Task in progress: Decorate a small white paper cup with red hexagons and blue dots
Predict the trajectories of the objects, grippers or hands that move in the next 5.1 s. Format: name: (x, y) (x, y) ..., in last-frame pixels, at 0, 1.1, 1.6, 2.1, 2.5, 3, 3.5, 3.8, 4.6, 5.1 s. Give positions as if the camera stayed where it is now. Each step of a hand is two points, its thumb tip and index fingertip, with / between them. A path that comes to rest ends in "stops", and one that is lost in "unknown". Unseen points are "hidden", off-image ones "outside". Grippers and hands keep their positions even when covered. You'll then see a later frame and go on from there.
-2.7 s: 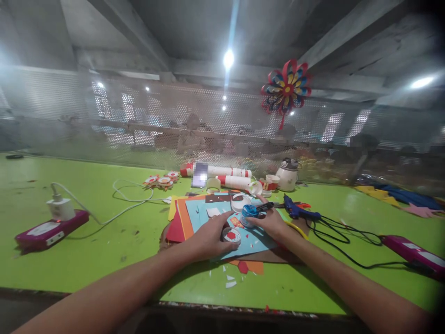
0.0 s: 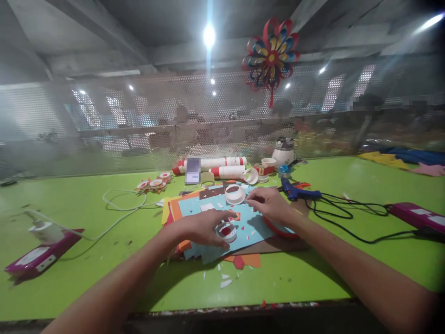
white paper cup base with red hexagon and blue dots: (226, 232) (227, 233) (228, 229) (230, 230) (230, 219) (226, 212) (227, 211) stops
left hand: (227, 248)/(238, 218) (226, 241)/(233, 213) (229, 239)/(236, 208) (232, 240)/(235, 206) (232, 228)/(232, 194) (229, 219)/(227, 187) (231, 220)/(228, 186) (231, 218)/(229, 186) (231, 222)/(232, 190) (231, 222)/(232, 190)
right hand: (247, 201)/(248, 206) (245, 201)/(242, 197) (245, 201)/(241, 197) (245, 201)/(253, 213) (244, 205)/(241, 197) (237, 223)/(230, 193) (234, 224)/(229, 194) (236, 212)/(232, 194) (237, 211)/(234, 200) (237, 211)/(235, 201)

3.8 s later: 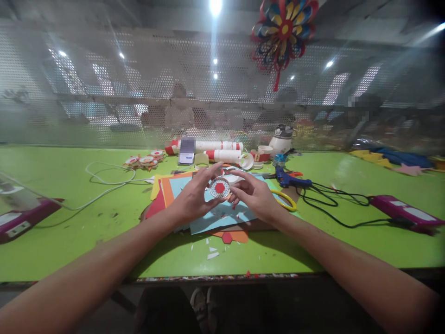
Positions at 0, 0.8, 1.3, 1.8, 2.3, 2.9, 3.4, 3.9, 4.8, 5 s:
white paper cup base with red hexagon and blue dots: (220, 188) (222, 191) (222, 191) (223, 191) (224, 191) (224, 188) (223, 188) (222, 190) (213, 180) (210, 180)
large scissors with red and yellow handles: (277, 197) (277, 197) (277, 197) (277, 197) (277, 197) (277, 197) (277, 197) (277, 197) (264, 197) (262, 196)
left hand: (223, 197)/(224, 163) (223, 200)/(227, 167) (223, 200)/(227, 168) (224, 200)/(228, 169) (223, 201)/(227, 168) (224, 199)/(223, 167) (225, 200)/(225, 174) (225, 201)/(226, 175) (217, 187)/(216, 169) (214, 188)/(214, 170)
right hand: (229, 190)/(226, 174) (230, 189)/(228, 179) (230, 190)/(228, 180) (231, 185)/(230, 179) (231, 187)/(231, 179) (233, 185)/(233, 177) (232, 187)/(232, 179) (230, 188)/(230, 179) (259, 189)/(261, 187) (265, 198)/(266, 193)

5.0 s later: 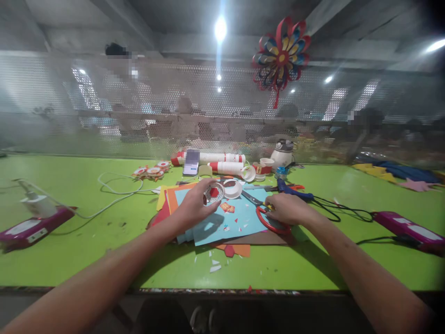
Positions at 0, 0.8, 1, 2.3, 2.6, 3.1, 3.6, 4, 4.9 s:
white paper cup base with red hexagon and blue dots: (214, 193) (216, 193) (215, 193) (226, 203) (230, 203) (230, 207) (208, 180) (195, 167) (197, 168)
large scissors with red and yellow handles: (264, 210) (264, 207) (267, 208) (248, 191) (253, 190) (252, 192) (255, 195) (261, 202) (247, 215)
left hand: (218, 200)/(218, 183) (219, 202)/(221, 183) (219, 200)/(220, 181) (234, 218)/(232, 192) (229, 217)/(236, 189) (227, 220)/(238, 193) (212, 188)/(208, 165) (202, 173)/(192, 153) (199, 169)/(195, 155)
right hand: (267, 211)/(268, 206) (266, 213)/(265, 201) (269, 214)/(267, 203) (233, 198)/(236, 187) (237, 199)/(241, 187) (236, 200)/(237, 189) (243, 203)/(241, 192) (252, 207)/(247, 199) (235, 221)/(235, 215)

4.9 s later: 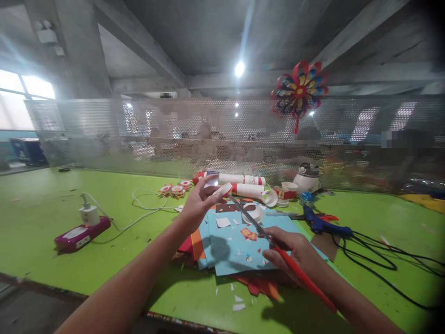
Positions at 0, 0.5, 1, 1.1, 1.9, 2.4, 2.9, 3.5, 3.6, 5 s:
left hand: (224, 192)/(220, 178) (226, 193)/(220, 176) (225, 196)/(222, 176) (225, 197)/(221, 175) (225, 203)/(220, 173) (222, 204)/(214, 167) (219, 198)/(217, 174) (220, 205)/(223, 182) (220, 206)/(224, 183) (218, 213)/(226, 190)
right hand: (261, 250)/(260, 244) (260, 250)/(257, 242) (257, 256)/(252, 237) (258, 255)/(253, 237) (259, 253)/(261, 239) (268, 246)/(261, 237) (275, 244)/(261, 228) (265, 242)/(263, 232) (264, 242)/(263, 233) (263, 250)/(259, 242)

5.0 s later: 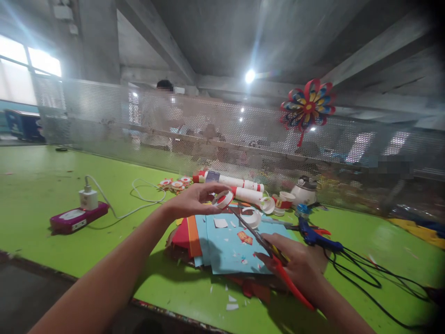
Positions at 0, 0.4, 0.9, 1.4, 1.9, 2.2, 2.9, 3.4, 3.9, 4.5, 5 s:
white paper cup base with red hexagon and blue dots: (222, 199) (222, 199) (222, 199) (222, 200) (222, 200) (221, 201) (221, 201) (221, 202) (215, 207) (217, 206) (219, 206)
large scissors with red and yellow handles: (270, 252) (270, 253) (269, 255) (268, 254) (268, 254) (274, 257) (276, 259) (276, 260) (279, 265) stops
left hand: (222, 212)/(231, 191) (221, 213)/(231, 191) (221, 211)/(230, 193) (220, 212)/(230, 194) (220, 212)/(230, 196) (222, 212)/(231, 195) (219, 213)/(230, 191) (219, 214)/(231, 187) (219, 222)/(236, 181) stops
right hand: (260, 254)/(256, 245) (258, 256)/(254, 246) (259, 254)/(251, 247) (259, 254)/(251, 249) (261, 255)/(250, 249) (261, 257)/(254, 258) (264, 262)/(254, 261) (264, 262)/(256, 261) (263, 277)/(257, 266) (261, 277)/(254, 267) (260, 275)/(253, 267)

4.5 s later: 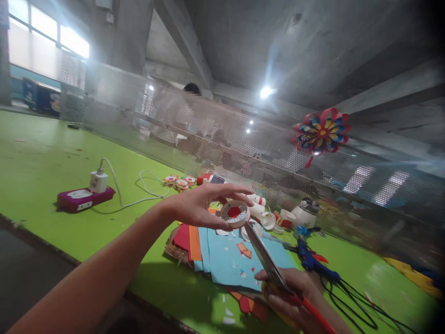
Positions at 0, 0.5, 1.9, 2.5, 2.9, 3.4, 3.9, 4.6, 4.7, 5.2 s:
left hand: (235, 230)/(257, 192) (236, 230)/(256, 195) (234, 230)/(253, 196) (235, 229)/(253, 196) (234, 228)/(252, 196) (233, 228)/(249, 205) stops

